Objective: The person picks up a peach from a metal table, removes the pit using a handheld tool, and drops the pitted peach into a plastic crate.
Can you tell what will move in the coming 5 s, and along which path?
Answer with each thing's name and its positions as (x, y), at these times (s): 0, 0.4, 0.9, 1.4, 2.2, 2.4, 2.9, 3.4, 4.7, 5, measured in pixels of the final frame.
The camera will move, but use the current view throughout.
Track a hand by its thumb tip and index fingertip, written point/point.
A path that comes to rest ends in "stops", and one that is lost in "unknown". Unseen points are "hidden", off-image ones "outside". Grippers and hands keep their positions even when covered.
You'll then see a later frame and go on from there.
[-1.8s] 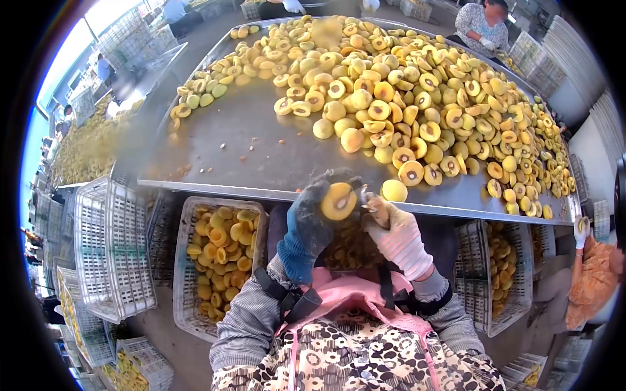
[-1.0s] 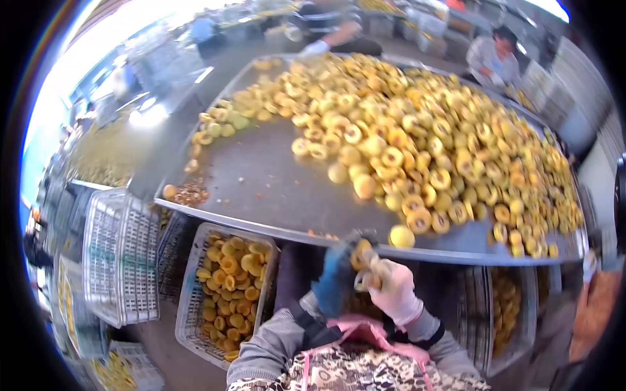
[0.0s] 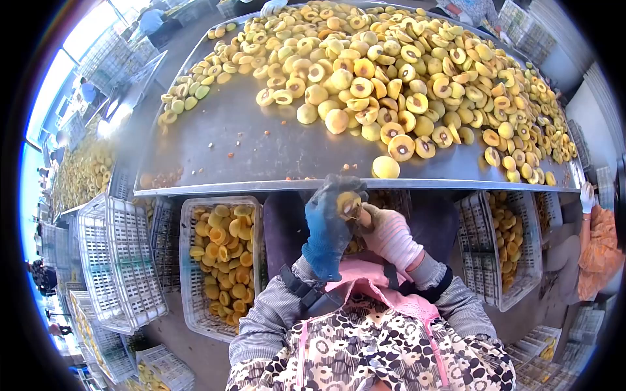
metal pitting tool: (360, 214) (361, 226) (409, 225) (394, 122) (367, 29) (366, 35) (366, 63) (383, 80) (412, 239) (347, 222)
yellow peach half: (348, 204) (359, 213) hidden hidden hidden hidden hidden hidden hidden hidden
left hand: (339, 180)/(355, 182) (357, 183)/(370, 194) (230, 236)/(213, 227) (221, 44)/(210, 54) (330, 42)/(334, 40) (330, 53)/(338, 52) (325, 89)/(336, 84) (326, 103)/(320, 93) (302, 176)/(312, 162) (291, 172)/(318, 168)
right hand: (358, 218)/(357, 206) (352, 239)/(346, 234) (417, 227)/(415, 221) (490, 45)/(486, 31) (364, 33)/(374, 33) (361, 40)/(369, 38) (362, 72)/(368, 67) (382, 84)/(387, 76) (406, 246)/(405, 219) (345, 240)/(344, 210)

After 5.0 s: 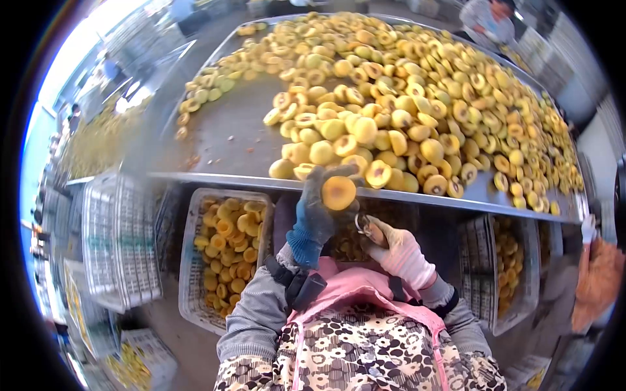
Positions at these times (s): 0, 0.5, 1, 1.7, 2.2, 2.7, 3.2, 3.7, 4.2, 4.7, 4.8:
metal pitting tool: (368, 228) (395, 218) (385, 236) (375, 240) (384, 215) (392, 218) (384, 232) (385, 245) (385, 245) (379, 212) (384, 213)
yellow peach half: (338, 193) (389, 199) (386, 215) hidden hidden hidden hidden hidden hidden hidden hidden
yellow peach half: (282, 170) (282, 170) (282, 170) (293, 158) (322, 176) (375, 207) (382, 214) (281, 211) hidden hidden hidden
yellow peach half: (298, 153) (298, 153) (298, 153) (298, 153) (298, 153) (298, 153) (298, 153) (298, 153) (298, 158) (356, 188) (371, 197)
left hand: (327, 171)/(352, 172) (397, 193)/(399, 176) (369, 176)/(396, 194) (300, 169)/(287, 152) (336, 178)/(326, 151) (394, 208)/(386, 178) (389, 199)/(392, 195) (286, 202)/(281, 189) (295, 162)/(298, 144) (372, 194)/(361, 162) (382, 199)/(377, 171)
right hand: (364, 244)/(367, 216) (390, 227)/(397, 203) (377, 240)/(378, 234) (375, 248)/(379, 234) (383, 228)/(386, 204) (392, 233)/(396, 202) (384, 242)/(381, 229) (395, 253)/(394, 253) (389, 246)/(392, 245) (374, 225)/(379, 194) (378, 228)/(384, 195)

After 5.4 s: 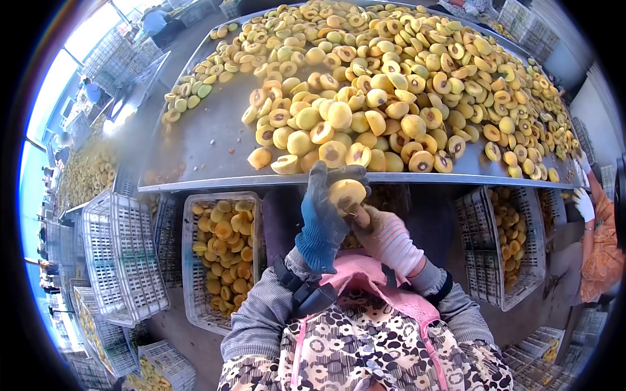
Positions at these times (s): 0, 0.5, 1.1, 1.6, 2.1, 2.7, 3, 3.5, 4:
metal pitting tool: (358, 214) (353, 236) (372, 226) (342, 189) (348, 213) (349, 229) (368, 219) (363, 192) (361, 200)
yellow peach half: (346, 195) (345, 215) hidden hidden hidden hidden hidden hidden hidden
yellow peach half: (259, 158) (259, 158) (262, 153) (311, 171) (339, 190) (287, 211) hidden hidden hidden
yellow peach half: (286, 164) (286, 164) (286, 164) (286, 164) (286, 164) (286, 164) (286, 164) (283, 163) (339, 189)
left hand: (343, 173)/(348, 164) (346, 205)/(346, 184) (267, 155)/(256, 143) (327, 179)/(311, 150) (345, 180)/(342, 162) (302, 195)/(298, 189) (268, 164)/(250, 158) (287, 152)/(283, 141) (352, 185)/(344, 159)
right hand: (355, 221)/(354, 206) (344, 249)/(332, 242) (376, 225)/(383, 225) (340, 199)/(339, 170) (343, 213)/(342, 201) (343, 254)/(336, 251) (376, 223)/(378, 221) (358, 205)/(358, 185) (358, 212)/(361, 180)

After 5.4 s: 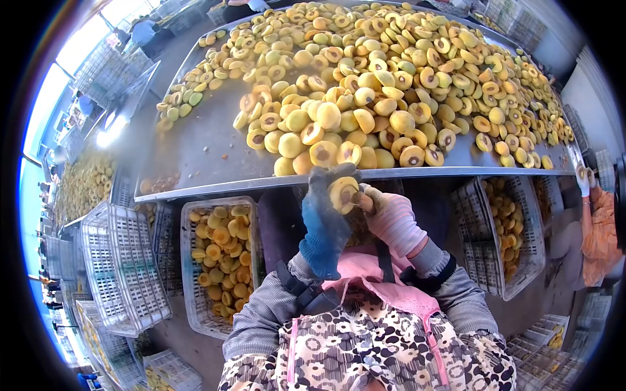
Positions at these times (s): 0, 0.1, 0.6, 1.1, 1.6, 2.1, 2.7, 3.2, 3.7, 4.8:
metal pitting tool: (359, 199) (360, 203) (363, 199) (362, 195) (358, 205) (342, 229) (358, 219) (345, 189) (350, 196) (360, 222)
yellow peach half: (343, 195) (343, 195) (348, 192) (348, 188) (345, 192) (301, 195) hidden hidden hidden hidden
yellow peach half: (285, 167) (285, 167) (285, 167) (285, 167) (285, 167) (285, 167) (282, 164) (310, 170) (335, 188) hidden
left hand: (351, 182)/(338, 165) (349, 181)/(338, 164) (341, 168)/(336, 159) (344, 167)/(351, 158) (358, 181)/(351, 163) (280, 168)/(303, 169) (289, 161)/(274, 151) (325, 175)/(313, 143) (347, 183)/(341, 160) (291, 154)/(290, 130)
right hand: (359, 199)/(358, 189) (358, 203)/(355, 191) (357, 198)/(354, 190) (361, 196)/(357, 187) (359, 206)/(355, 199) (348, 244)/(342, 244) (365, 224)/(368, 222) (343, 201)/(343, 171) (353, 206)/(349, 187) (367, 225)/(370, 223)

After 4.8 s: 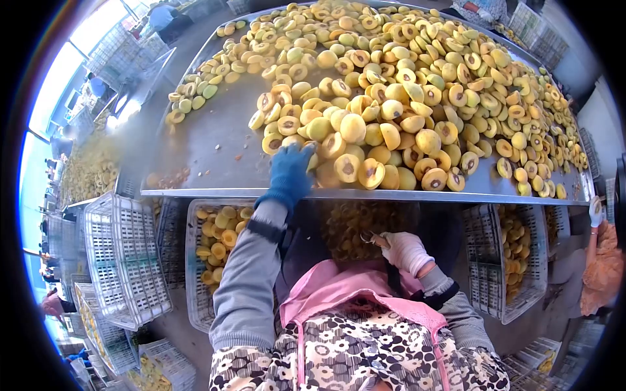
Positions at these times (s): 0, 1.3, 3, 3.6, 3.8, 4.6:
metal pitting tool: (375, 239) (373, 224) (375, 244) (382, 231) (370, 211) (374, 226)
yellow peach half: (308, 159) (361, 223) hidden hidden hidden hidden
yellow peach half: (328, 174) (328, 174) (328, 174) (310, 167) (315, 182) (360, 223)
left hand: (310, 165)/(311, 140) (372, 224)/(360, 198) (250, 228)/(242, 222) (320, 161)/(315, 149) (313, 176)/(316, 149) (347, 198)/(363, 189)
right hand: (381, 243)/(384, 241) (377, 232)/(372, 215) (384, 248)/(386, 247) (379, 237)/(380, 223) (366, 226)/(367, 194) (370, 229)/(371, 210)

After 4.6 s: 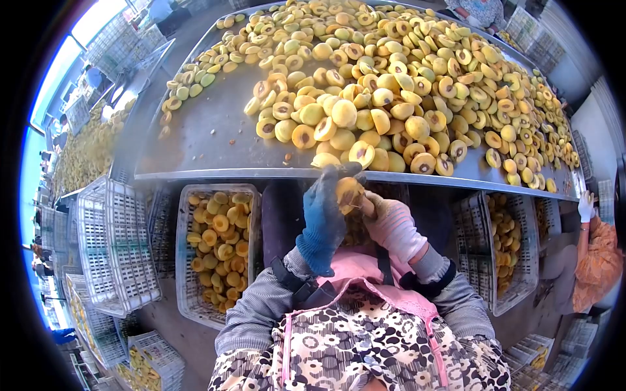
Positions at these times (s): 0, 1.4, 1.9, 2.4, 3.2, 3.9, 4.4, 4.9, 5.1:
metal pitting tool: (364, 204) (344, 219) (373, 228) (358, 194) (358, 213) (356, 233) (384, 216) (374, 227) (366, 223)
yellow peach half: (349, 195) (254, 216) hidden hidden hidden hidden hidden hidden hidden
yellow peach half: (326, 162) hidden (331, 161) (327, 177) (346, 194) (349, 223) hidden hidden hidden
left hand: (337, 169)/(353, 163) (268, 206)/(268, 201) (338, 161)/(322, 148) (308, 146)/(331, 158) (329, 167)/(353, 167) (358, 190)/(366, 204) (250, 194)/(236, 191) (309, 144)/(300, 129) (309, 141)/(298, 127)
right hand: (359, 207)/(360, 189) (362, 245)/(357, 240) (378, 229)/(380, 226) (357, 204)/(359, 170) (353, 222)/(350, 212) (344, 246)/(334, 234) (388, 224)/(392, 220) (374, 235)/(376, 230) (367, 229)/(367, 223)

